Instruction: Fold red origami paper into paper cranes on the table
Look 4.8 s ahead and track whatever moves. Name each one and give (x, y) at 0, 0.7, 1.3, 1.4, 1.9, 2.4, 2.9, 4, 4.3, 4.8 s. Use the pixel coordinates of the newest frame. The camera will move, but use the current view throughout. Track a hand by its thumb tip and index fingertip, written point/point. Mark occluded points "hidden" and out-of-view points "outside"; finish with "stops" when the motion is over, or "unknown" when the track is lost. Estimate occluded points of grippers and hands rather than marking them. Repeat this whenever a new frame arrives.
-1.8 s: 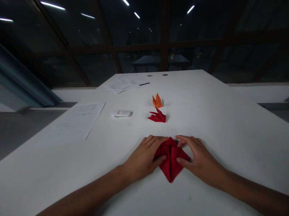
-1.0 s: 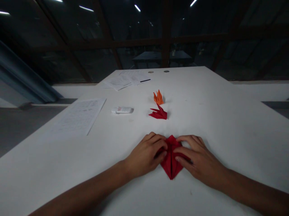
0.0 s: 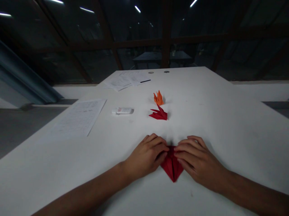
partly folded red origami paper: (173, 161) (170, 159) (174, 160) (176, 159) (176, 158) (174, 158) (171, 150) (166, 154) (167, 152) (167, 155)
left hand: (166, 154)/(170, 153) (162, 147)/(171, 138) (168, 160)/(164, 160) (168, 166)/(166, 166) (167, 167)/(168, 164) (168, 159)/(156, 158) (161, 144)/(161, 138) (159, 139)/(159, 137) (155, 135)/(159, 132) (160, 135)/(159, 132)
right hand: (179, 158)/(173, 157) (180, 162)/(172, 153) (184, 151)/(176, 144) (183, 149)/(177, 141) (183, 147)/(179, 138) (185, 143)/(180, 136) (183, 152)/(179, 137) (179, 161)/(174, 162) (181, 161)/(173, 155) (180, 165)/(168, 155)

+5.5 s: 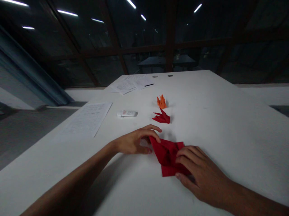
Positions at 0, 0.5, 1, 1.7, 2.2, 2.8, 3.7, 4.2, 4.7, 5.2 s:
partly folded red origami paper: (170, 157) (170, 157) (170, 159) (171, 159) (175, 160) (172, 161) (177, 148) (170, 161) (175, 161) (173, 162)
left hand: (151, 153)/(161, 146) (157, 165)/(165, 159) (158, 166)/(165, 166) (160, 155)/(161, 150) (171, 167)/(174, 156) (165, 168)/(167, 130) (164, 149)/(171, 138) (157, 150)/(167, 153) (169, 171)/(173, 161) (173, 187)/(179, 149)
right hand: (178, 174)/(175, 167) (181, 169)/(178, 170) (180, 169)/(175, 168) (180, 165)/(173, 161) (182, 160)/(179, 157) (183, 154)/(183, 136) (184, 151)/(183, 147) (183, 175)/(177, 174) (191, 149)/(180, 146) (187, 153)/(180, 149)

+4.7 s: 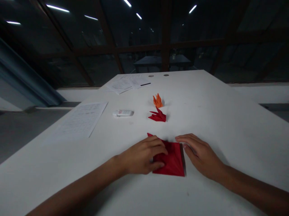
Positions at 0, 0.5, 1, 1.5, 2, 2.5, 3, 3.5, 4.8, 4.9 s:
left hand: (165, 168)/(169, 158) (168, 183)/(174, 146) (164, 179)/(170, 157) (159, 176)/(174, 157) (170, 169)/(172, 166) (167, 162)/(165, 164) (166, 160)/(169, 146) (165, 156)/(168, 145) (166, 168)/(173, 157) (167, 170)/(173, 150)
right hand: (185, 146)/(175, 143) (181, 150)/(175, 147) (179, 148)/(174, 144) (180, 153)/(174, 144) (175, 165)/(172, 158) (175, 163)/(176, 160) (175, 165)/(171, 164) (173, 180)/(166, 164) (174, 171)/(170, 162) (177, 168)/(170, 159)

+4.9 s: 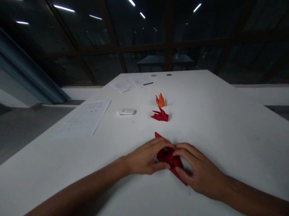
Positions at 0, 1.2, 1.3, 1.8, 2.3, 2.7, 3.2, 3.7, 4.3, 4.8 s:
partly folded red origami paper: (170, 158) (175, 155) (174, 154) (172, 155) (168, 151) (166, 155) (162, 154) (160, 154) (160, 149) (160, 150)
left hand: (170, 168)/(176, 149) (170, 159)/(171, 142) (163, 151)/(169, 140) (165, 145)/(164, 138) (158, 142)/(161, 133) (162, 142)/(162, 136) (155, 137)/(160, 135) (157, 141)/(158, 134) (154, 138)/(158, 134) (154, 154)/(156, 152)
right hand: (179, 167)/(172, 157) (182, 148)/(179, 147) (182, 149)/(181, 138) (183, 155)/(176, 147) (183, 163)/(169, 164) (178, 167)/(164, 168) (181, 169)/(165, 169) (181, 175)/(161, 173) (176, 181)/(166, 172) (176, 178)/(165, 165)

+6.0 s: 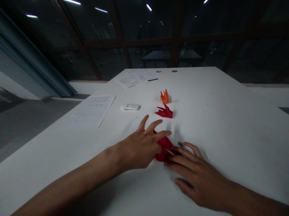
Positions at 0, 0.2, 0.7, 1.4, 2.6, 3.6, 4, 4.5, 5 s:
partly folded red origami paper: (165, 149) (165, 150) (165, 150) (165, 150) (171, 156) (173, 157) (173, 155) (176, 155) (173, 150)
left hand: (152, 155)/(156, 158) (155, 157)/(163, 162) (161, 152)/(164, 151) (156, 145)/(163, 142) (164, 159)/(170, 156) (173, 165)/(170, 155) (172, 162)/(177, 145) (175, 162)/(172, 150) (173, 158)/(174, 136)
right hand: (179, 178)/(165, 165) (178, 180)/(165, 164) (180, 180)/(166, 163) (181, 183)/(168, 166) (179, 163)/(174, 156) (178, 159)/(177, 160) (178, 159)/(177, 158) (181, 150)/(181, 149) (182, 151)/(181, 155)

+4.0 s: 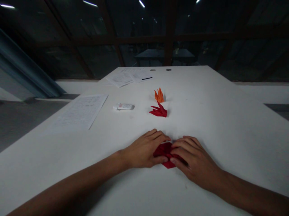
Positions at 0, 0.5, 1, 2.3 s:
left hand: (167, 161)/(171, 144) (170, 160)/(167, 149) (168, 157)/(169, 135) (165, 154)/(169, 142)
right hand: (173, 157)/(172, 157) (176, 148)/(175, 148) (177, 150)/(176, 154) (178, 148)/(174, 144)

